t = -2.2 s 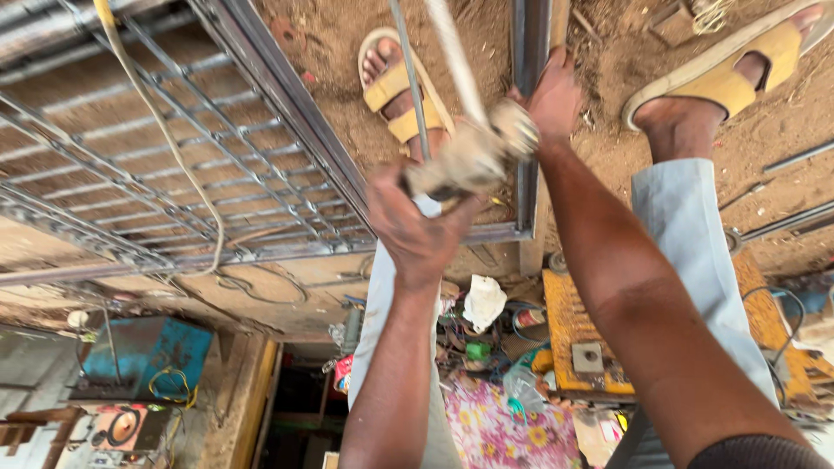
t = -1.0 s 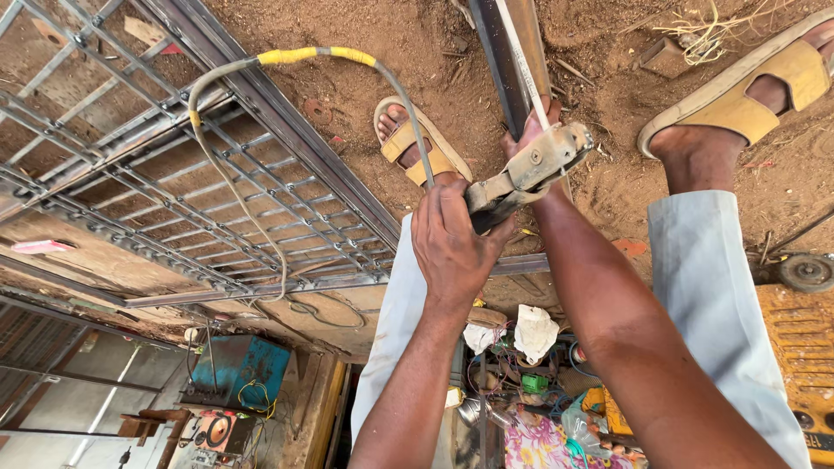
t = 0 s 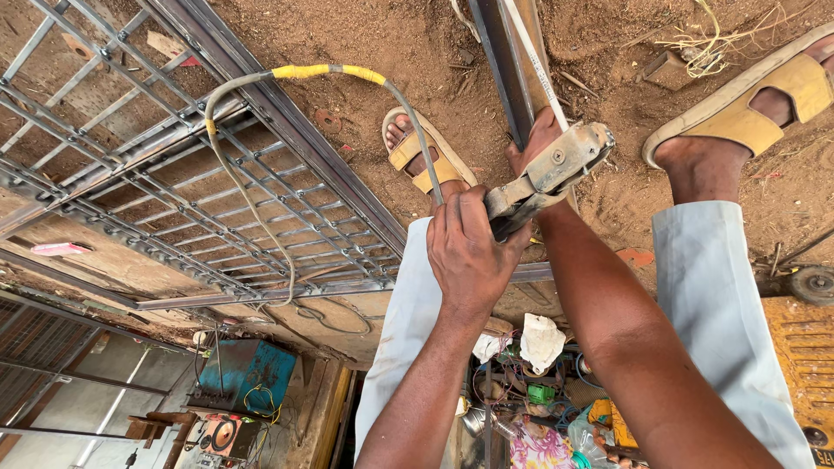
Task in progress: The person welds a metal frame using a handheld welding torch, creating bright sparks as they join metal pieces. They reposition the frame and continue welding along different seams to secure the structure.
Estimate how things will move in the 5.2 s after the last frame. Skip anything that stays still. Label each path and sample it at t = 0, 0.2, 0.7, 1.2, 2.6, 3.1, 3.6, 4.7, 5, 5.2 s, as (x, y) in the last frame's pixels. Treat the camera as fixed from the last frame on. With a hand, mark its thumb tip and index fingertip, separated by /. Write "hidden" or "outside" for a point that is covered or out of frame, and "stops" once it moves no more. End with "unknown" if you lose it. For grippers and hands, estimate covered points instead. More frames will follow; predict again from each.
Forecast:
welding electrode holder with rod and cable: (543, 181) (545, 180) (544, 180) (543, 179) (551, 203) (710, 227) (752, 370) (730, 371) (705, 367) (684, 324)
left hand: (525, 226)/(484, 190) (527, 226)/(484, 190) (528, 226)/(485, 190) (528, 226)/(484, 188) (532, 231)/(485, 204) (666, 315)/(636, 253) (455, 246)/(455, 225) (536, 201)/(537, 194) (536, 184)/(528, 182) (537, 177)/(528, 174)
right hand: (511, 149)/(546, 119) (509, 148)/(542, 119) (509, 148)/(542, 117) (507, 149)/(540, 120) (510, 143)/(548, 126) (674, 280)/(697, 200) (674, 371)/(753, 350) (672, 388)/(724, 357) (650, 388)/(689, 352) (625, 351)/(675, 312)

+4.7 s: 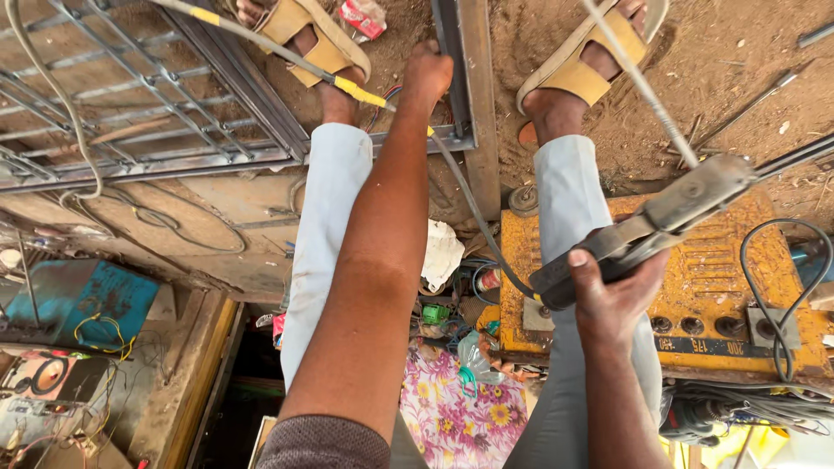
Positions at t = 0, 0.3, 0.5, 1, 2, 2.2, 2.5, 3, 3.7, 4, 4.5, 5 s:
welding electrode holder with rod and cable: (645, 232) (617, 228) (604, 160) outside outside outside outside outside outside outside outside outside
small dark metal piece: (427, 50) (427, 30) (430, 14) (442, 18) stops
left hand: (441, 55)/(443, 49) (441, 20)/(432, 21) (443, 7)/(432, 5) (448, 19)/(439, 14) stops
right hand: (575, 255)/(637, 221) (549, 256)/(599, 216) (524, 201)/(594, 153) (494, 56)/outside (492, 27)/outside (496, 28)/outside (499, 26)/outside (498, 26)/outside (497, 28)/outside (494, 27)/outside (487, 26)/outside (485, 26)/outside

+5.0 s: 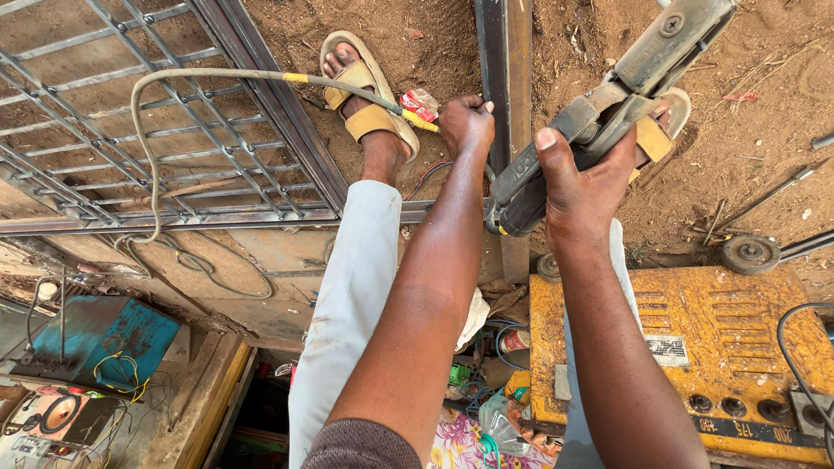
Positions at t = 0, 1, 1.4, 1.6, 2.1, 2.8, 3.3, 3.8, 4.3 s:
welding electrode holder with rod and cable: (610, 109) (606, 109) (604, 110) (605, 108) (652, 254) (530, 233) (533, 232) stops
small dark metal piece: (481, 104) (480, 105) (479, 105) (480, 105) (473, 113) (412, 210) (451, 281) (456, 280) (467, 277)
left hand: (489, 107)/(482, 104) (489, 106)/(481, 104) (489, 106)/(480, 104) (489, 105)/(480, 103) (479, 109)/(478, 96) (435, 198)/(442, 186) (476, 284)/(472, 252) (481, 278)/(479, 249) (492, 276)/(490, 235)
right hand: (542, 134)/(592, 102) (540, 133)/(588, 103) (537, 132)/(589, 102) (538, 133)/(588, 102) (587, 273)/(621, 248) (485, 245)/(523, 228) (497, 235)/(515, 220) (490, 232)/(513, 220) (488, 229)/(513, 215)

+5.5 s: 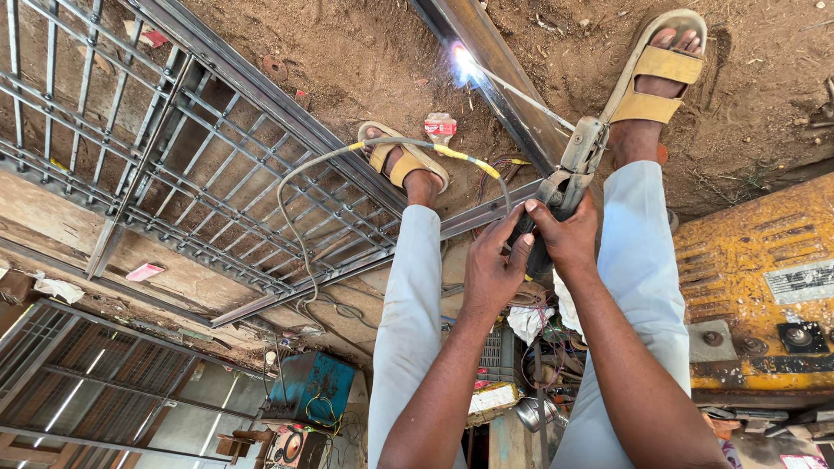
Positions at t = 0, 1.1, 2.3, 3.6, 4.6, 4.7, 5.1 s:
welding electrode holder with rod and cable: (566, 185) (561, 189) (549, 188) (577, 248) stops
small dark metal piece: (509, 242) (506, 244) (495, 247) (530, 282) (536, 275) stops
left hand: (531, 237)/(521, 203) (525, 239)/(517, 206) (510, 240)/(501, 207) (538, 283)/(539, 255) (544, 276)/(541, 251) stops
right hand: (530, 203)/(553, 186) (526, 206)/(549, 189) (510, 204)/(538, 186) (546, 252)/(563, 247) (550, 246)/(565, 242) stops

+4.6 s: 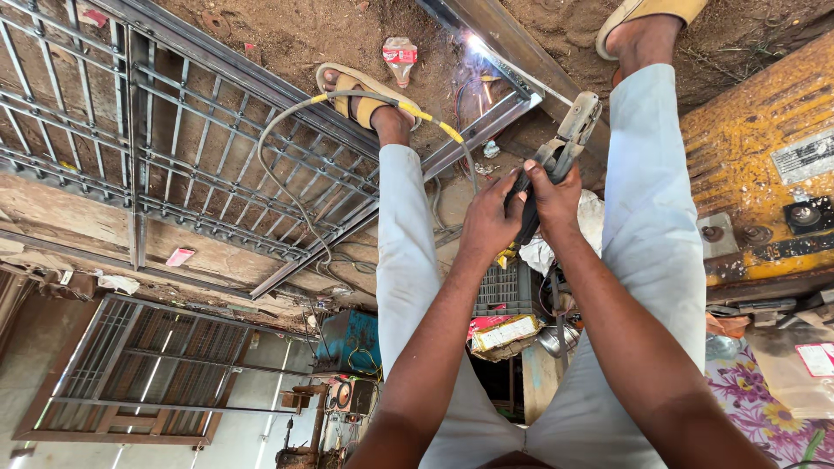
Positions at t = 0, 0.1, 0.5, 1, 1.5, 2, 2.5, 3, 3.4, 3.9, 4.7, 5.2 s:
welding electrode holder with rod and cable: (558, 156) (558, 157) (557, 156) (559, 154) (559, 155) (558, 155) (559, 155) (558, 153) (559, 151) (556, 150) (568, 188) (573, 180)
small dark metal piece: (513, 195) (513, 196) (513, 194) (514, 193) (516, 191) (515, 192) (516, 191) (517, 189) (517, 186) (516, 184) (518, 212) (527, 200)
left hand: (521, 196)/(516, 170) (521, 196)/(515, 170) (521, 195)/(515, 170) (522, 194)/(517, 169) (523, 194)/(517, 170) (522, 194)/(518, 170) (522, 194)/(517, 170) (524, 192)/(516, 169) (524, 191)/(517, 168) (523, 190)/(515, 166) (525, 215)/(529, 196) (531, 204)/(532, 184)
right hand: (529, 164)/(546, 157) (528, 164)/(545, 158) (528, 163)/(545, 156) (528, 162)/(544, 156) (530, 162)/(546, 155) (530, 162)/(546, 156) (531, 161)/(546, 154) (531, 159)/(546, 154) (532, 158)/(545, 153) (530, 156)/(545, 151) (535, 188)/(554, 186) (543, 176)/(561, 175)

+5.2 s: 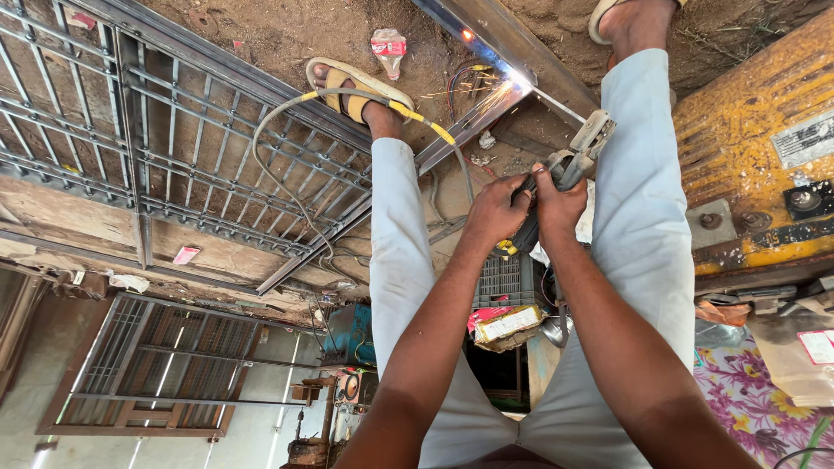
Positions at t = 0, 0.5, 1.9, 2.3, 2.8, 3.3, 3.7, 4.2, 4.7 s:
welding electrode holder with rod and cable: (568, 169) (573, 165) (574, 165) (574, 163) (573, 161) (573, 157) (578, 161) (434, 175) (227, 323)
small dark metal piece: (521, 191) (527, 186) (530, 185) (530, 184) (528, 184) (531, 179) (535, 182) (424, 233) (310, 297)
left hand: (525, 195)/(526, 175) (533, 191)/(529, 171) (535, 187)/(531, 169) (534, 187)/(532, 169) (532, 187)/(531, 169) (535, 181)/(534, 165) (542, 191)/(539, 175) (437, 237)/(417, 202) (316, 303)/(296, 276)
right hand: (538, 166)/(556, 165) (545, 162)/(562, 157) (546, 161)/(562, 160) (546, 160)/(564, 158) (544, 160)/(560, 160) (545, 154)/(562, 149) (539, 164)/(561, 155) (439, 230)/(429, 171) (285, 350)/(215, 319)

